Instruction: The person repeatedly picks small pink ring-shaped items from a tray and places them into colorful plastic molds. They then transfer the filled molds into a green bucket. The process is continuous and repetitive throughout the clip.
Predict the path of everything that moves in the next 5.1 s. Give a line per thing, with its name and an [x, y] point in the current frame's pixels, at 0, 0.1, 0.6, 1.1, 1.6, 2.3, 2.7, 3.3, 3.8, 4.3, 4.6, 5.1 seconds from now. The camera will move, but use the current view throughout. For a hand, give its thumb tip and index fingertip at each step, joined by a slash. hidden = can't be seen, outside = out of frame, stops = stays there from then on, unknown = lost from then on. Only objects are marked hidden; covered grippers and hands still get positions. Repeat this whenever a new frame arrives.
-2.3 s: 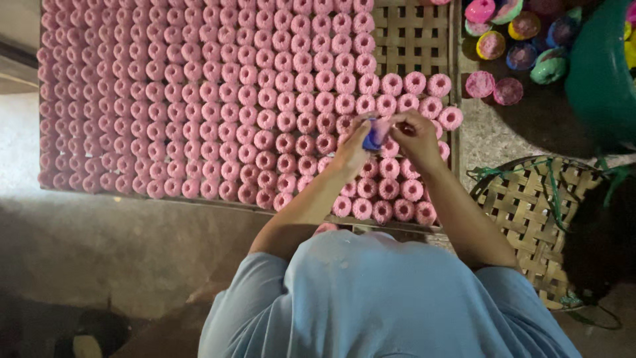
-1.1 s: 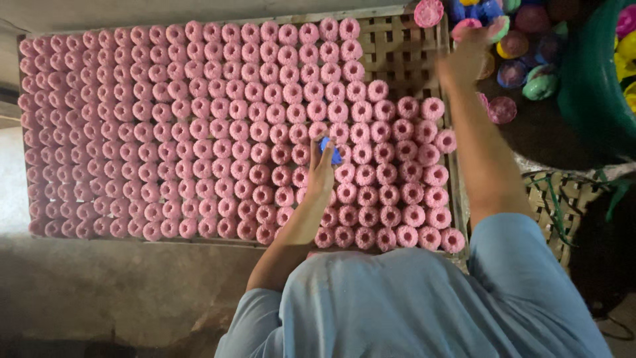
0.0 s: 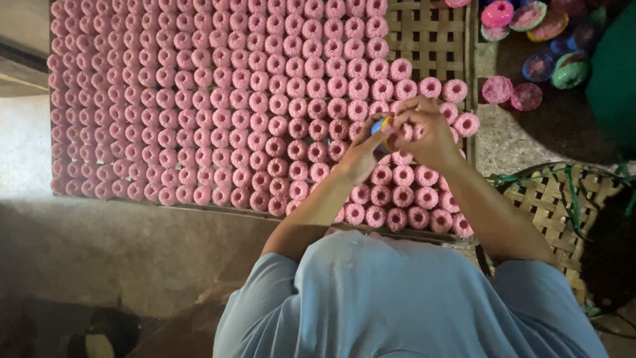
blue mold with other molds nested in it: [378, 133] [374, 131] [366, 129] [354, 128] [382, 131] [385, 135] [385, 134] [355, 133] [369, 132] [392, 138] [387, 138] [368, 131]
yellow plastic mold: [387, 133] [384, 131] [374, 128] [363, 126] [391, 129] [390, 127] [390, 133] [358, 132] [371, 130] hidden hidden hidden
pink plastic mold: [497, 89] [497, 89] [497, 89] [497, 89] [492, 82] [400, 136] [399, 136] [366, 132] [380, 130] [400, 135] hidden hidden
pink plastic mold: [526, 96] [526, 96] [526, 96] [526, 96] [526, 96] [526, 96] [526, 96] [526, 96] [485, 103] [442, 111] [393, 136] [375, 134]
pink ridged ring: hidden [399, 124] [429, 76] [427, 66] stops
pink ridged ring: hidden hidden hidden hidden hidden hidden [419, 129] [449, 69] stops
left hand: [387, 126]/[392, 113] [380, 127]/[383, 115] [368, 123]/[367, 115] [353, 122]/[351, 116] [380, 119]/[383, 113] [391, 127]/[397, 117] [392, 130]/[392, 119] [358, 129]/[355, 119] [371, 127]/[369, 117] [389, 126]/[395, 120] [376, 131]/[396, 120] [370, 132]/[371, 116]
right hand: [397, 138]/[398, 128] [406, 126]/[404, 119] [430, 68]/[437, 54] [421, 64]/[426, 49] [470, 95]/[490, 63] [406, 141]/[407, 134] [422, 129]/[423, 116] [443, 61]/[445, 56] [489, 83]/[498, 55] [444, 127]/[456, 101] [405, 147]/[402, 130] [399, 136]/[397, 130]

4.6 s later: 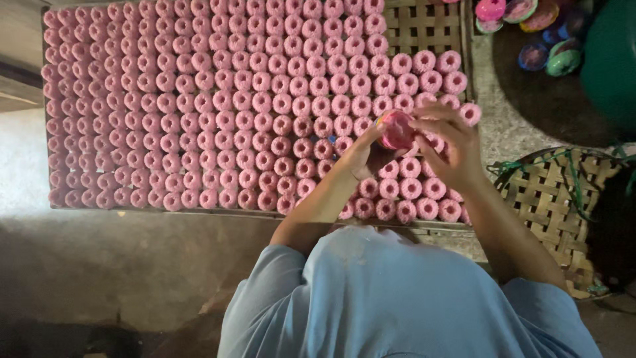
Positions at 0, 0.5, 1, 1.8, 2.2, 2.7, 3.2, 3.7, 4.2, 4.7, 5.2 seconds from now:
blue mold with other molds nested in it: [390, 133] [371, 127] [347, 117] [342, 116] [347, 104] [365, 111] [360, 117] [352, 109] [337, 112] stops
pink plastic mold: [397, 129] [379, 129] [357, 119] [349, 115] [350, 100] hidden hidden hidden hidden hidden hidden
pink plastic mold: outside outside outside outside [377, 51] [372, 108] [367, 114] [359, 105] [343, 107] stops
pink ridged ring: hidden [387, 127] [391, 82] [395, 36] stops
pink ridged ring: hidden hidden hidden hidden hidden hidden hidden [401, 69] [409, 38] [409, 18] [399, 25]
left hand: [379, 126]/[397, 115] [373, 128]/[372, 112] [355, 117]/[350, 104] [343, 112]/[341, 103] [338, 98]/[344, 88] [367, 112]/[369, 98] [370, 117]/[365, 103] [357, 108]/[350, 96] [341, 109]/[333, 100] [343, 111]/[334, 101] [337, 111]/[330, 103]
right hand: [411, 139]/[409, 122] [402, 130]/[401, 124] [402, 85]/[407, 71] [436, 0]/outside [380, 74]/[381, 40] [377, 115]/[378, 99] [380, 129]/[381, 115] [406, 69]/[405, 65] [400, 57]/[406, 52] [408, 8]/outside [466, 25]/outside

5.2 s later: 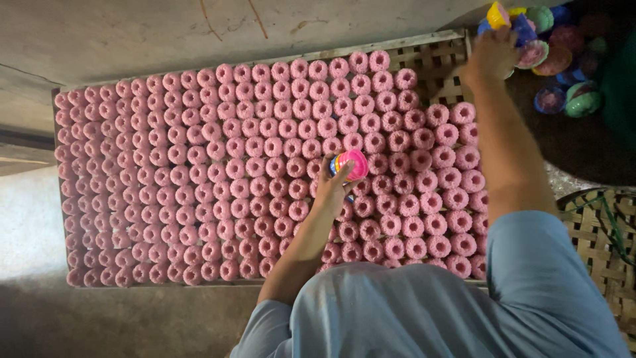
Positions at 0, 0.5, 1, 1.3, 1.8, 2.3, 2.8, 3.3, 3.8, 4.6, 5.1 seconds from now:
blue mold with other molds nested in it: [348, 166] [360, 158] [366, 158] [368, 163] [364, 154] [362, 152] [341, 157] [337, 157] [367, 168] [370, 159] [354, 162]
pink plastic mold: [355, 165] [366, 156] hidden hidden hidden hidden hidden hidden hidden hidden hidden
pink plastic mold: [505, 53] [511, 50] [384, 156] [374, 167] [373, 156] [371, 150] [350, 155] [344, 155] hidden hidden hidden
green plastic mold: [494, 64] [489, 57] [390, 177] [390, 177] [390, 177] [390, 177] [390, 177] [387, 171] [382, 170] [384, 160] [364, 162]
pink ridged ring: hidden hidden [390, 156] [376, 170] [383, 151] [389, 130] [401, 58] stops
pink ridged ring: hidden hidden hidden hidden hidden hidden hidden hidden hidden [404, 143] [426, 92]
left hand: [350, 163]/[341, 154] [359, 158]/[350, 146] [365, 155]/[361, 142] [364, 161]/[367, 147] [366, 156]/[357, 143] [365, 151]/[354, 140] [342, 155]/[330, 147] [336, 156]/[326, 148] [369, 169]/[363, 155] [375, 160]/[362, 147] [354, 162]/[343, 152]
right hand: [471, 63]/[488, 33] [500, 49]/[515, 42] [405, 156]/[397, 142] [390, 164]/[390, 149] [397, 148]/[397, 143] [399, 129]/[397, 123] [401, 46]/[406, 45] [389, 175]/[376, 144] [386, 191]/[385, 143] [413, 147]/[406, 139] [419, 87]/[426, 80]

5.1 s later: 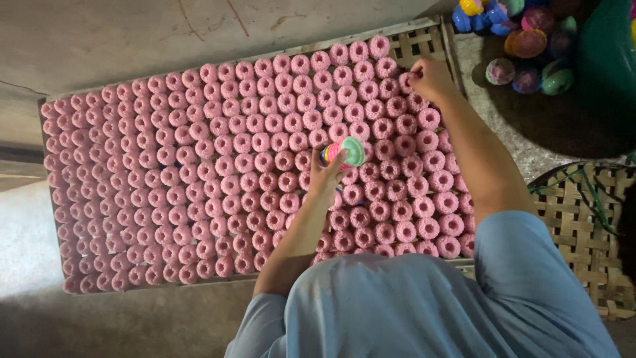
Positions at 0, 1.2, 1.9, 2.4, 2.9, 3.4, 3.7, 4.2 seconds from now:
blue mold with other molds nested in it: [342, 154] [356, 148] [362, 149] [360, 146] [343, 147] [350, 148] [347, 150] [374, 146]
green plastic mold: [500, 72] [371, 149] [376, 150] [373, 149] [357, 147] [364, 148] [356, 147] [380, 143]
blue plastic mold: [527, 81] [527, 81] [527, 81] [527, 81] [527, 81] [527, 81] [513, 89] [495, 101]
pink ridged ring: hidden hidden hidden [390, 147] [437, 71] [434, 75] stops
left hand: [342, 154]/[331, 145] [362, 150]/[355, 137] [375, 154]/[356, 137] [374, 152]/[345, 131] [356, 154]/[326, 138] [360, 150]/[336, 134] [342, 150]/[323, 143] [364, 143]/[360, 135]
right hand: [401, 76]/[408, 69] [376, 167]/[377, 146] [382, 159]/[385, 149] [401, 134]/[389, 134] [436, 53]/[443, 50] [409, 77]/[405, 61] [495, 82]/[515, 53] [491, 93]/[498, 92]

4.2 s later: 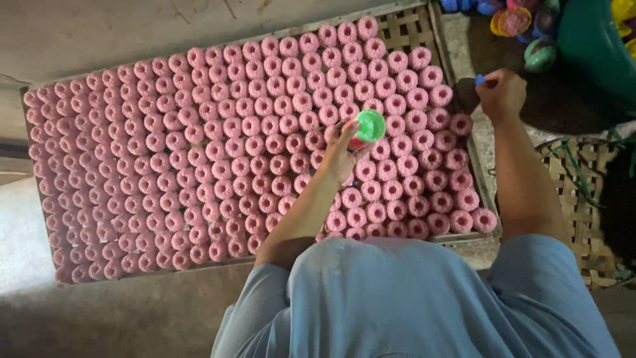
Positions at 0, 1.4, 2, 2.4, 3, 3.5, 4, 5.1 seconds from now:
blue mold with other molds nested in it: [365, 130] [359, 136] [343, 130] [323, 137] [334, 128] [339, 127] [339, 125] [319, 125]
blue plastic mold: [482, 81] [376, 137] [357, 126] [337, 130] [336, 118] hidden hidden hidden
yellow plastic mold: outside outside outside outside [401, 18] [347, 124] [352, 121] [334, 121]
pink ridged ring: hidden hidden [394, 85] [394, 43] stops
pink ridged ring: hidden hidden hidden hidden hidden hidden [360, 118] [417, 37]
left hand: [354, 126]/[350, 120] [373, 146]/[341, 117] [356, 135]/[325, 113] [334, 141]/[307, 124] [323, 129]/[317, 125] [341, 129]/[331, 114] [349, 135]/[323, 115] [330, 132]/[294, 112]
right hand: [479, 74]/[486, 73] [383, 147]/[386, 138] [398, 83]/[403, 64] [387, 39]/[390, 32] [401, 28]/[410, 18] [361, 136]/[361, 129] [364, 131]/[368, 121] [408, 36]/[414, 16]

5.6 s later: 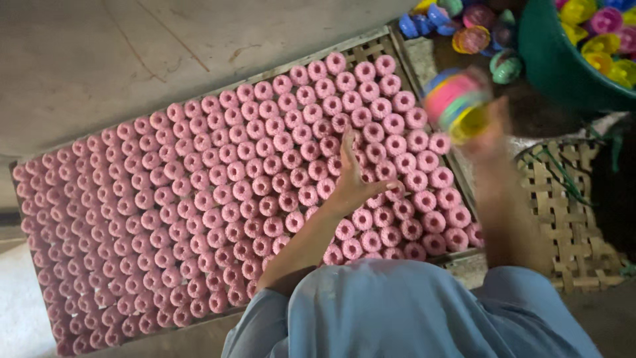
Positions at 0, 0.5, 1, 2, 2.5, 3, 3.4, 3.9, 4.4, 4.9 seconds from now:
blue plastic mold: [408, 27] [408, 27] [410, 33] [356, 185] [354, 172] [334, 167] [326, 165] [363, 143] [365, 179] [362, 174]
blue plastic mold: [423, 25] [423, 25] [397, 88] [352, 196] [343, 191] [325, 189] [320, 187] [341, 175] [348, 182] [339, 171]
pink ridged ring: hidden hidden hidden hidden [365, 160] [366, 66] [353, 55] stops
pink ridged ring: hidden hidden hidden hidden [341, 194] [326, 191] [320, 189] [345, 170] [354, 158] [362, 146]
left hand: [395, 183]/[346, 125] [350, 172]/[313, 144] [335, 178]/[304, 160] [352, 184]/[359, 161] [343, 177]/[348, 158] [322, 172]/[323, 157] [314, 170]/[313, 157] [328, 162]/[336, 154] [345, 165]/[356, 149] [333, 161]/[336, 148]

